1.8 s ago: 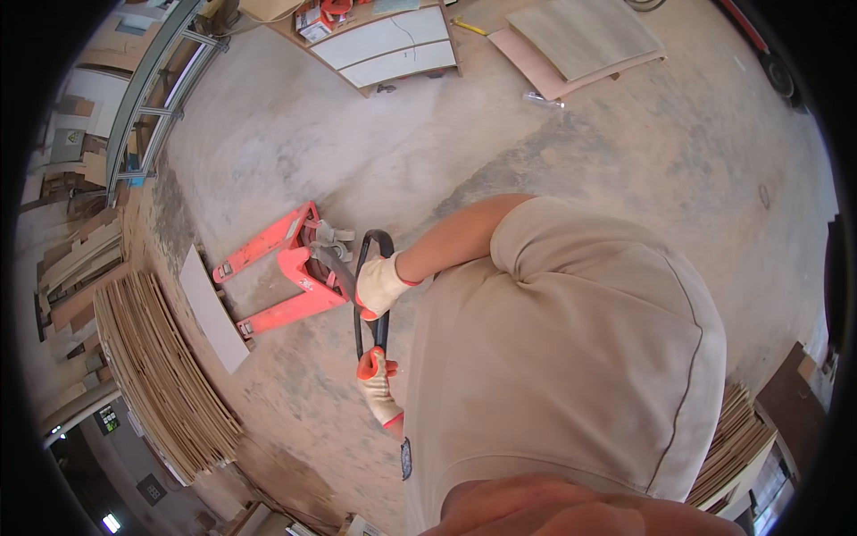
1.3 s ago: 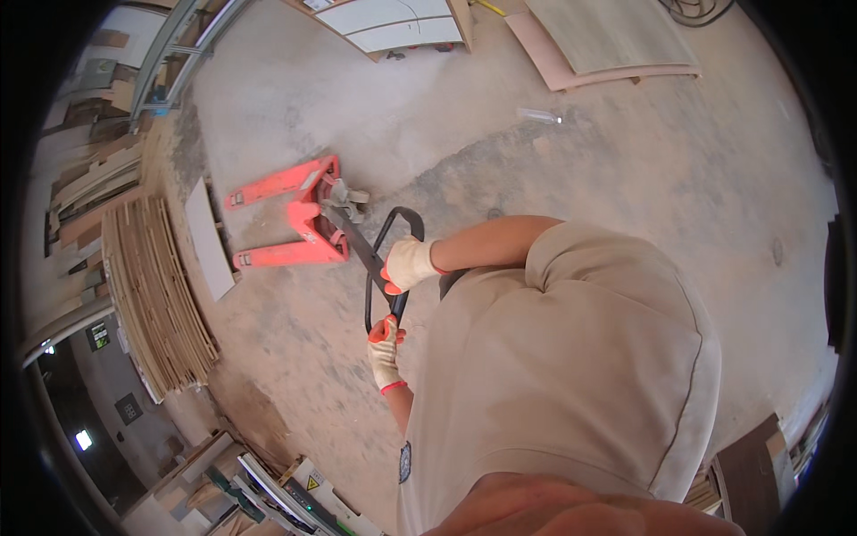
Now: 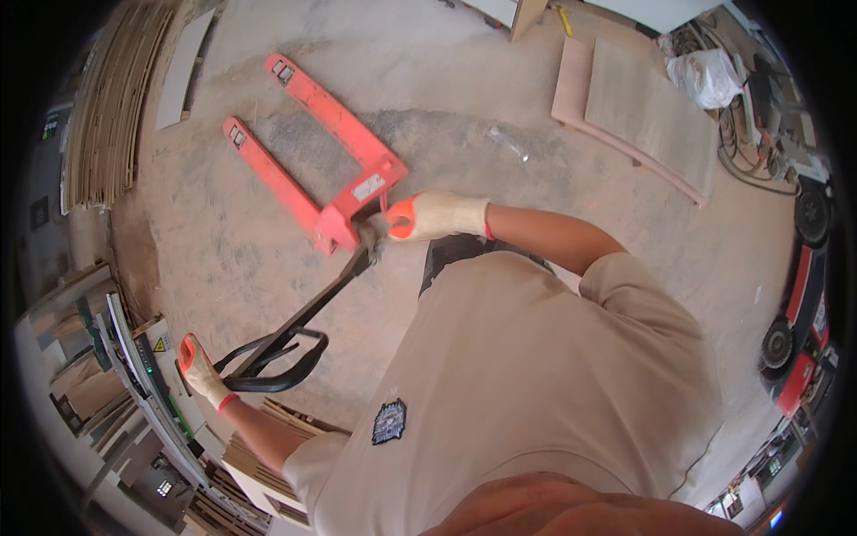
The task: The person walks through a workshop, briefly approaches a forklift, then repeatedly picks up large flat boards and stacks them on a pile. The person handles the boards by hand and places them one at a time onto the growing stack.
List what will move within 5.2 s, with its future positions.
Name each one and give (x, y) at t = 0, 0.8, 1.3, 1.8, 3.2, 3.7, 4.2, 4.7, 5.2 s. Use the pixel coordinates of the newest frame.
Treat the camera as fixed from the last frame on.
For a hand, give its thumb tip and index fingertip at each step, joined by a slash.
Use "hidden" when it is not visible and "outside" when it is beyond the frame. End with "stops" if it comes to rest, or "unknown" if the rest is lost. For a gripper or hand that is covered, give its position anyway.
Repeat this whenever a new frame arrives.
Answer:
red pallet jack: (351, 201) (334, 132) (334, 132) (334, 132) hidden hidden hidden hidden hidden
left hand: (190, 336)/(188, 338) (439, 62)/(442, 65) outside outside/(373, 6) (598, 90)/(586, 81) (721, 254)/(716, 249) (721, 281)/(719, 275) (747, 371)/(746, 367) (740, 385)/(740, 382)
right hand: (397, 236)/(394, 223) (500, 58)/(506, 62) outside outside (575, 252)/(573, 253) (620, 309)/(611, 303) (686, 393)/(681, 389) (688, 406)/(682, 403) (698, 440)/(697, 440)

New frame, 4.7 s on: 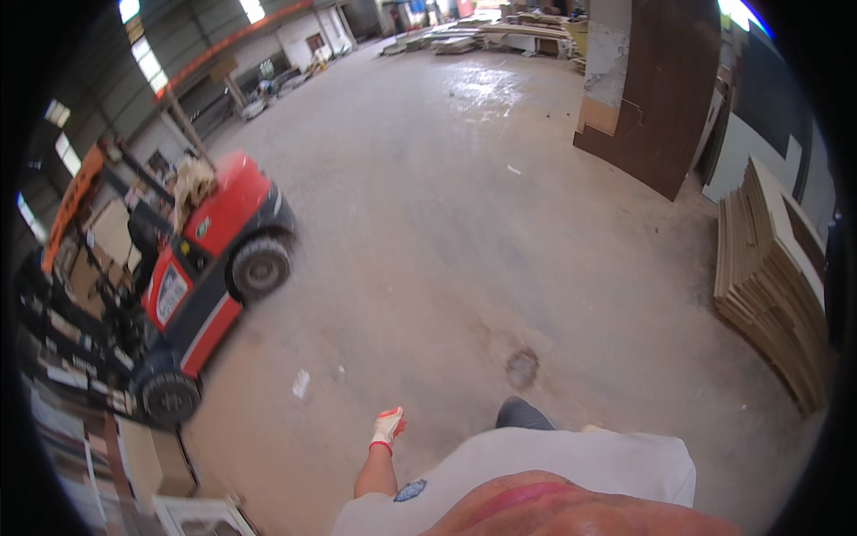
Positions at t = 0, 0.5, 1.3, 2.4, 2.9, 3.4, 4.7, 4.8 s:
left hand: (400, 406)/(403, 415) (394, 338)/(395, 347) (351, 172)/(353, 175) (311, 141)/(313, 143) (293, 166)/(295, 166) (247, 161)/(249, 162) (165, 229)/(164, 232) (163, 230)/(162, 233)
right hand: (574, 433)/(578, 437) (497, 265)/(503, 272) (451, 193)/(458, 198) (377, 132)/(381, 132) (305, 122)/(309, 122) (293, 135)/(296, 134) (159, 227)/(162, 228) (156, 231)/(159, 232)

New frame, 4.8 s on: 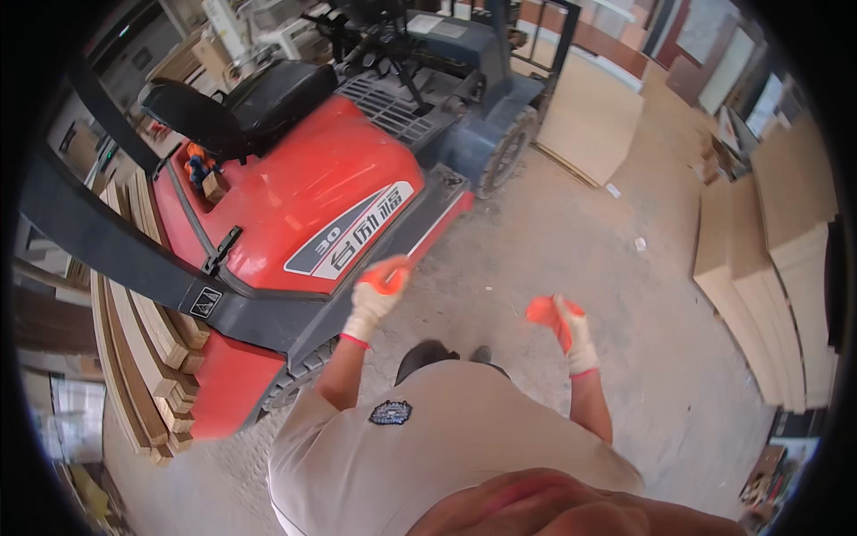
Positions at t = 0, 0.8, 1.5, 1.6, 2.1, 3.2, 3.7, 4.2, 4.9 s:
black forklift control lever: hidden outside outside outside outside outside (343, 20) stops
left hand: (409, 281)/(409, 267) (316, 201)/(300, 194) (317, 204)/(299, 199) (317, 206)/(300, 201) (317, 206)/(299, 202) outside (333, 13)/(330, 10) stops
right hand: (553, 302)/(536, 307) (386, 27)/(385, 28) (373, 32)/(376, 36) (376, 29)/(377, 33) (377, 26)/(376, 32) (406, 83)/(409, 77) (421, 98)/(426, 94) (424, 101)/(428, 100) (426, 102)/(433, 102)

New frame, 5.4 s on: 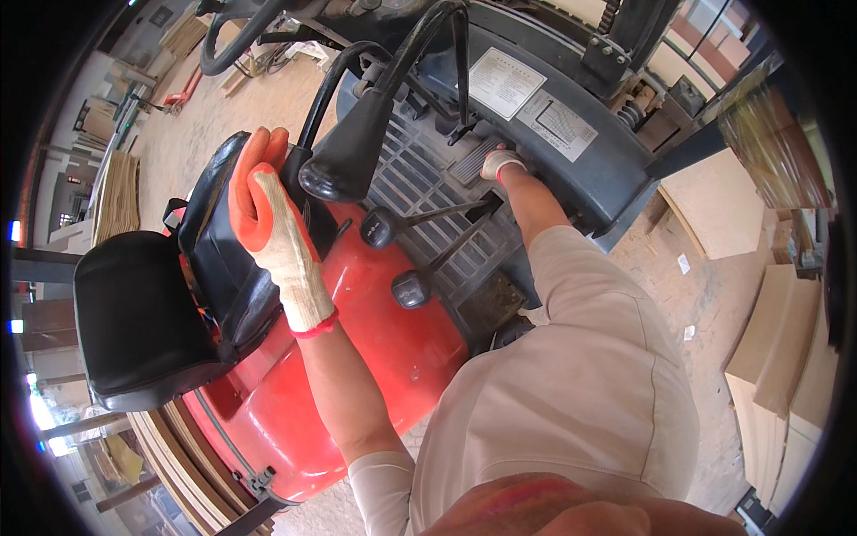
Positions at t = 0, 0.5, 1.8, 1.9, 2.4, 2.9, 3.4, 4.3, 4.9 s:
black forklift control lever: (296, 163) (289, 162) outside (241, 12) hidden hidden hidden hidden hidden
large beige board: hidden hidden hidden hidden (762, 130) (759, 118) (765, 125) (709, 81) (728, 81)
left hand: (257, 165)/(256, 139) (254, 167)/(255, 142) outside outside outside (680, 218)/(665, 210) (775, 184)/(777, 169) (771, 162)/(765, 161) (779, 155)/(778, 156)
right hand: (489, 169)/(496, 163) (481, 167)/(490, 160) (659, 378)/(658, 384) (688, 346)/(686, 349) (792, 207)/(794, 205) (783, 190)/(785, 187) (787, 196)/(784, 181) (784, 247)/(785, 252) (773, 117)/(766, 117)

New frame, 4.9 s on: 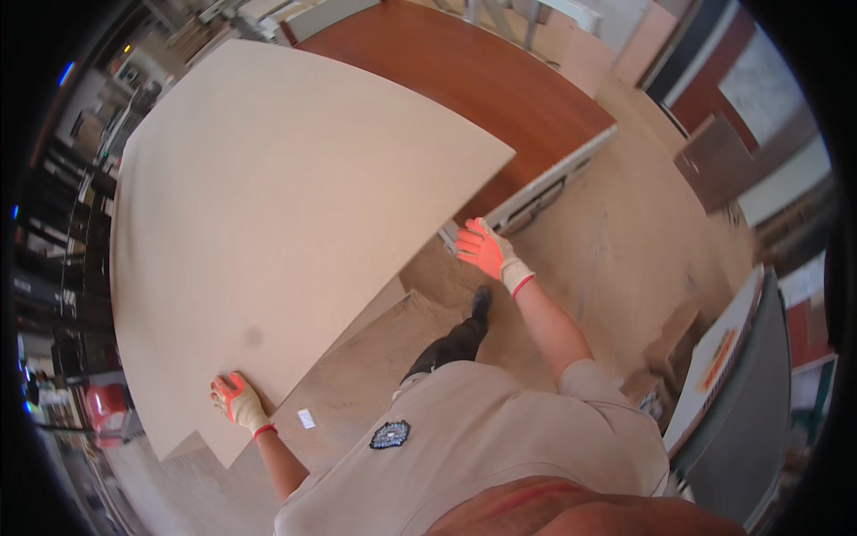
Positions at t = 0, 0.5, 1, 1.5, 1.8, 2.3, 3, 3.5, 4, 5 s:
large beige board: (281, 208) (285, 177) (350, 187) (346, 176) (340, 168) (372, 113) (439, 72) (401, 106) (398, 100) (416, 100)
left hand: (232, 377)/(217, 380) (236, 374)/(224, 380) (338, 416)/(319, 438) (400, 384)/(395, 406) (371, 407)/(378, 409) (329, 363)/(342, 389) (404, 256)/(413, 267) (376, 170)/(355, 171) (373, 166)/(349, 163) (378, 203)/(374, 204)
right hand: (479, 221)/(462, 226) (451, 187)/(442, 188) (511, 133)/(498, 143) (507, 145)/(495, 153) (524, 185)/(513, 194) (558, 209)/(542, 218) (610, 139)/(600, 150) (473, 146)/(476, 136) (455, 144)/(457, 131) (452, 148)/(453, 137)

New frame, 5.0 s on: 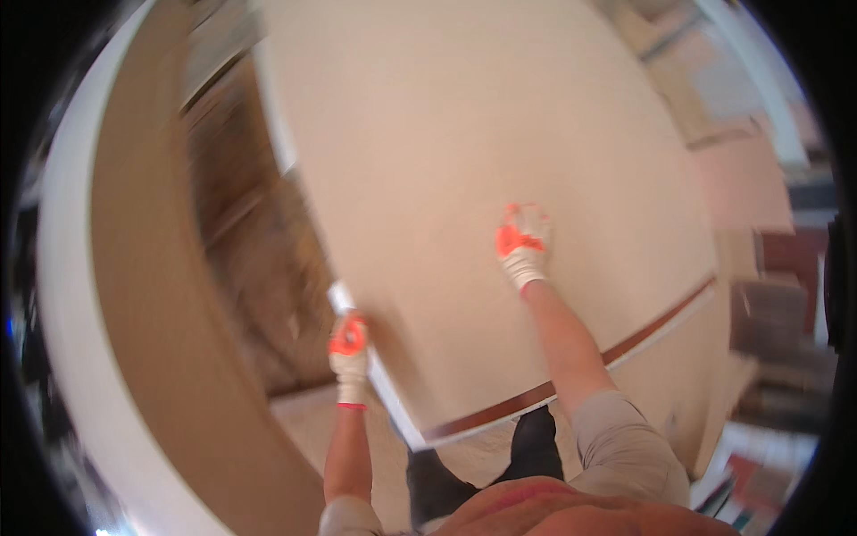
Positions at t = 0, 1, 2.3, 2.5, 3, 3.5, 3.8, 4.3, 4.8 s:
large beige board: (482, 194) (411, 151) (411, 151) (411, 151) (411, 151) hidden hidden hidden hidden
large beige board: (70, 268) (70, 268) (294, 337) (290, 321) (256, 329) (451, 266) (536, 186) (478, 190) (488, 177)
left hand: (363, 323)/(357, 313) outside outside outside outside outside (364, 463)/(371, 457) (385, 269)/(342, 266) (371, 251)/(333, 249)
right hand: (506, 231)/(515, 209) (443, 423)/(444, 414) (644, 322)/(617, 316) (612, 343)/(593, 341) (545, 395)/(524, 396) (663, 368)/(641, 359) (706, 353)/(689, 343) (538, 229)/(554, 210) (523, 194)/(542, 175)

